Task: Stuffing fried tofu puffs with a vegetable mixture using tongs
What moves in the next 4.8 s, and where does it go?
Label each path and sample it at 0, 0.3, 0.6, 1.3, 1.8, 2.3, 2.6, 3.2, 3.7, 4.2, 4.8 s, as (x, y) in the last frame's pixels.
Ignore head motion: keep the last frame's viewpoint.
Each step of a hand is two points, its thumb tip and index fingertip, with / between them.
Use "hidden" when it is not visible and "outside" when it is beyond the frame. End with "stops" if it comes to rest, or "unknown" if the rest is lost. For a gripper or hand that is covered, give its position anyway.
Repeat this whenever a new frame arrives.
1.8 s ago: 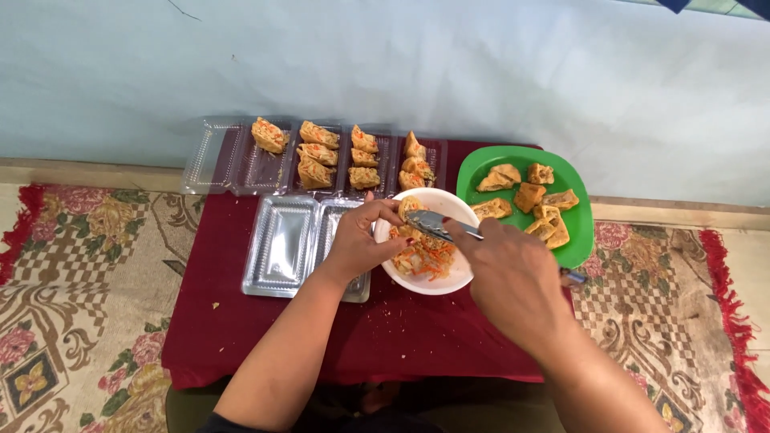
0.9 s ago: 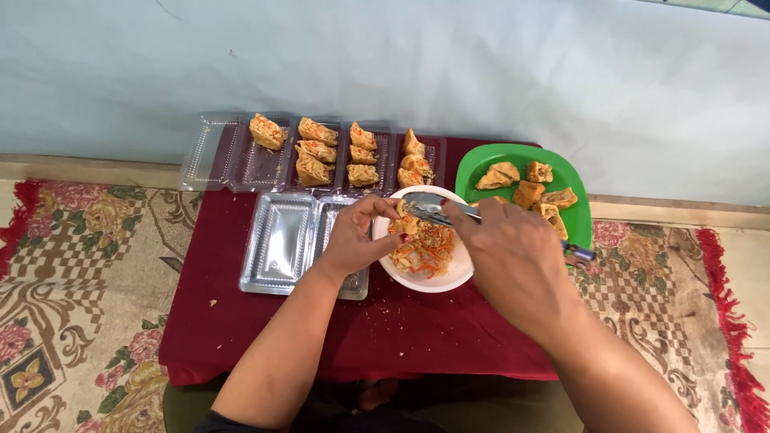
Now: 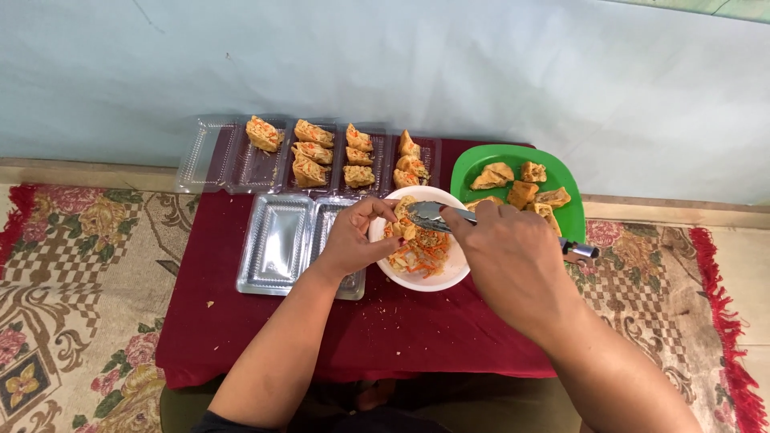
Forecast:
metal tongs: (500, 232) (514, 239) (501, 240) (505, 246) (462, 249) (473, 250) (473, 250) (473, 250) (473, 250) (473, 250) (463, 249)
fried tofu puff: (403, 219) (403, 218) (405, 216) (406, 219) (397, 209) (400, 237) (398, 237) (394, 235) (388, 233) (385, 231) (367, 229)
left hand: (401, 242)/(393, 223) (398, 237)/(391, 205) (398, 236)/(398, 212) (409, 240)/(399, 221) (396, 232)/(381, 181) (406, 265)/(379, 211) (402, 266)/(375, 216) (395, 262)/(368, 219) (392, 261)/(363, 218) (386, 271)/(369, 232) (370, 248)/(360, 217)
right hand: (483, 233)/(455, 224) (512, 257)/(457, 214) (503, 261)/(450, 221) (504, 250)/(474, 232) (442, 263)/(439, 215) (437, 259)/(412, 219) (435, 263)/(399, 235) (438, 258)/(393, 242) (427, 260)/(385, 247) (398, 253)/(384, 243) (435, 259)/(436, 208)

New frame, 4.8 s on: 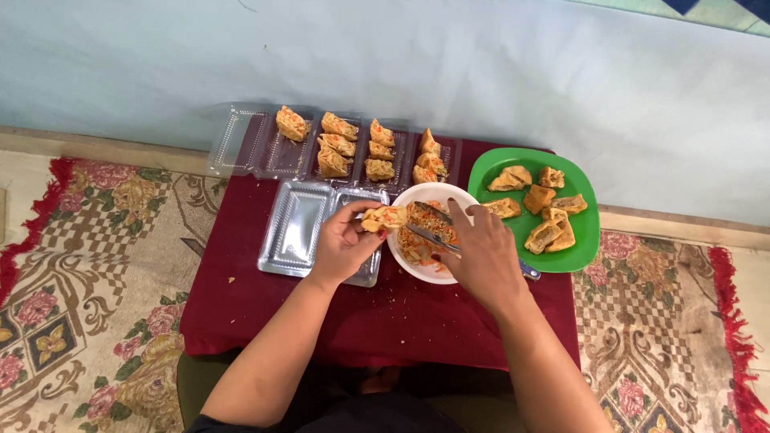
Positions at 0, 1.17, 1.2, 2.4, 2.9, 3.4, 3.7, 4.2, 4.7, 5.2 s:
metal tongs: (475, 245) (484, 252) (484, 252) (524, 239) (503, 239) (504, 235) (488, 234) (510, 240) (505, 236) (495, 233)
fried tofu puff: (384, 219) (381, 216) (381, 216) (398, 228) stops
left hand: (386, 237)/(378, 207) (385, 235)/(375, 206) (385, 236)/(375, 206) (398, 242)/(391, 218) stops
right hand: (447, 253)/(451, 204) (461, 243)/(453, 237) (460, 242)/(453, 237) (482, 245)/(467, 224) (465, 241)/(446, 230) (472, 231)/(450, 224) (458, 231)/(433, 228) (479, 237)/(453, 233) (477, 230)/(450, 229) (466, 226)/(438, 223)

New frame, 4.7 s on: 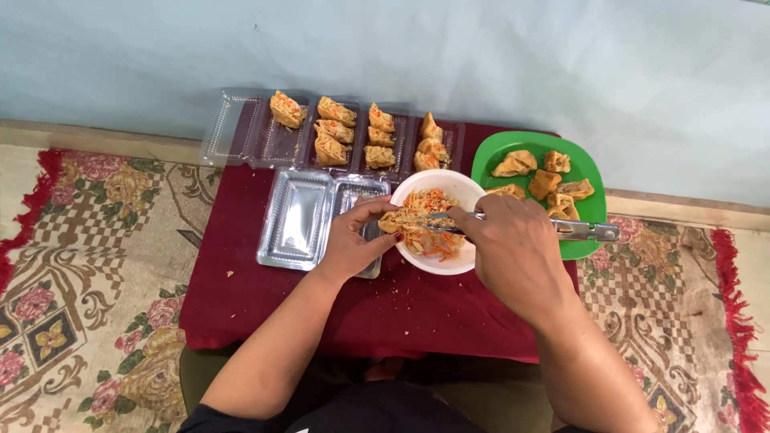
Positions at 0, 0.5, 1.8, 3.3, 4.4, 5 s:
metal tongs: (513, 226) (502, 223) (530, 228) (488, 223) stops
fried tofu puff: (399, 221) (402, 221) (402, 216) (416, 219) (426, 235) (425, 235)
left hand: (401, 237)/(393, 213) (402, 238)/(396, 214) (401, 233)/(392, 209) (416, 241)/(406, 208) (426, 257)/(426, 216) (422, 255)/(421, 217)
right hand: (484, 221)/(456, 220) (472, 217)/(443, 214) (488, 216)/(477, 212) (449, 230)/(453, 182) (427, 236)/(429, 220) (440, 224)/(433, 220)

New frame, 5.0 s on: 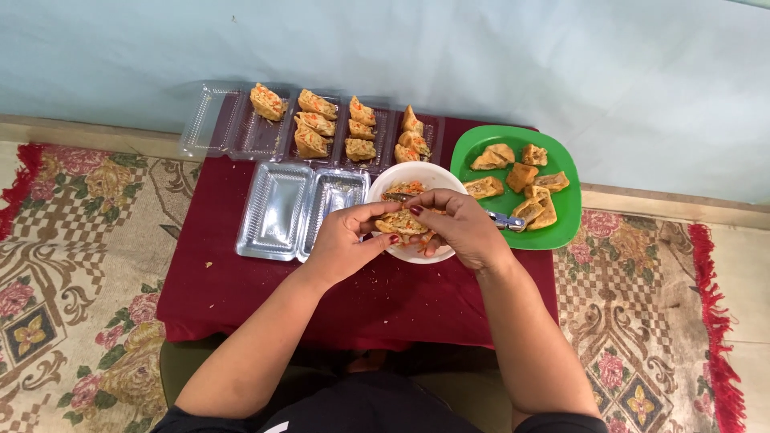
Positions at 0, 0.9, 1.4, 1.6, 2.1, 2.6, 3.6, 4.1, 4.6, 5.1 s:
fried tofu puff: (399, 224) (398, 225) (396, 226) (395, 214) (389, 206) (387, 217) (388, 222) (392, 231) (387, 226) (348, 190)
left hand: (396, 243)/(396, 205) (397, 245)/(396, 208) (401, 248)/(397, 205) (395, 235)/(391, 199) (388, 225)/(379, 192) (389, 234)/(381, 202) (387, 238)/(383, 210) (393, 249)/(393, 217) (386, 252)/(386, 211) (357, 215)/(338, 185)
right hand: (414, 212)/(409, 209) (408, 223)/(404, 210) (408, 229)/(405, 212) (421, 209)/(414, 187) (422, 215)/(411, 209) (398, 212)/(395, 196) (401, 225)/(393, 206) (399, 232)/(395, 209) (400, 214)/(398, 196) (420, 219)/(420, 192)

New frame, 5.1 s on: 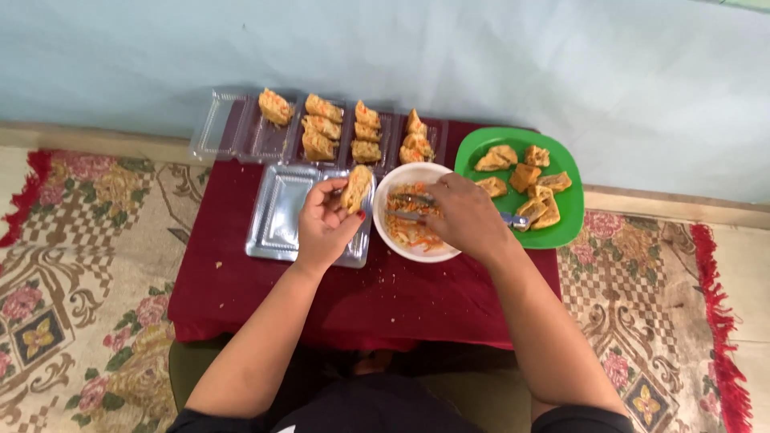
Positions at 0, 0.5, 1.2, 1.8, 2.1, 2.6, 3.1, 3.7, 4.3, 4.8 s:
metal tongs: (461, 214) (487, 217) (481, 218) (482, 218) (494, 213) (480, 202) (494, 197) (489, 206) (500, 201) (470, 196)
fried tofu puff: (356, 190) (356, 195) (357, 194) (359, 194) (365, 196) (383, 206) (386, 204) (369, 196) (373, 202) (374, 203)
left hand: (365, 214)/(346, 186) (371, 218)/(347, 194) (371, 219)/(348, 196) (371, 220)/(349, 195) (376, 222)/(352, 191) (388, 230)/(374, 192) (383, 230)/(372, 195) (379, 218)/(362, 188) (381, 223)/(366, 193) (380, 224)/(366, 194)
right hand: (425, 218)/(425, 193) (446, 213)/(441, 197) (450, 207)/(438, 205) (452, 212)/(438, 210) (460, 206)/(440, 198) (441, 205)/(416, 195) (448, 200)/(435, 179) (446, 205)/(446, 209) (456, 203)/(444, 192) (434, 206)/(412, 188)

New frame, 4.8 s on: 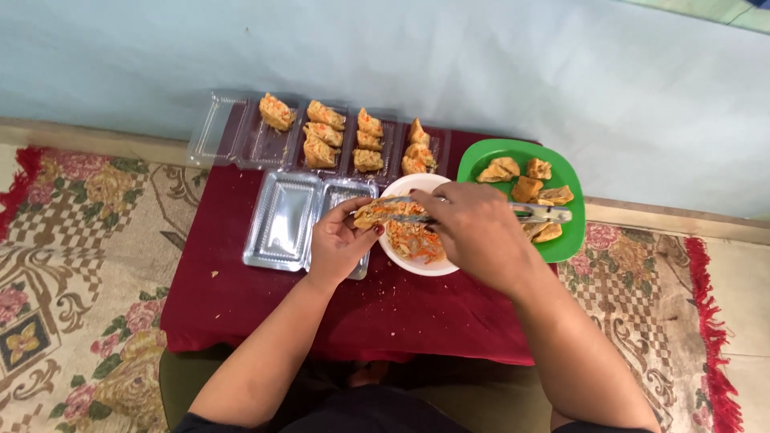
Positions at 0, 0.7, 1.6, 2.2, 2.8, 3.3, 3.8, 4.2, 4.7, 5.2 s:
metal tongs: (476, 212) (479, 207) (475, 208) (484, 210) (495, 226) (480, 225) (498, 215) (482, 216) (492, 213) (466, 224)
right hand: (439, 220)/(417, 201) (441, 212)/(414, 206) (434, 212)/(410, 209) (445, 215)/(420, 209) (462, 232)/(443, 216) (434, 225)/(438, 229) (459, 216)/(437, 207) (447, 230)/(424, 205) (458, 220)/(442, 191) (420, 234)/(416, 183)

